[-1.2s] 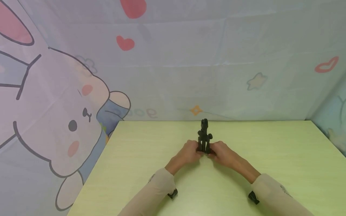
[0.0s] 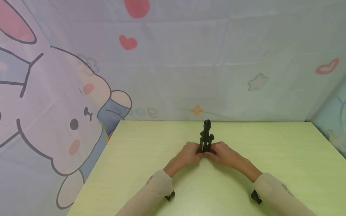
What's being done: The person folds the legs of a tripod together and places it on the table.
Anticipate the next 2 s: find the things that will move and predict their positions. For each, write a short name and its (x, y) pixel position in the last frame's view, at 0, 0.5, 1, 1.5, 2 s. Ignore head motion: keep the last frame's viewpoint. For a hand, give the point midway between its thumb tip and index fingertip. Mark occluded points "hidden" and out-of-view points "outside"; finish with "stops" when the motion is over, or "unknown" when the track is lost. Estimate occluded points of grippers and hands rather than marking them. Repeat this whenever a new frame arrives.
left hand: (201, 152) (200, 144) (205, 126) (208, 125) (199, 122)

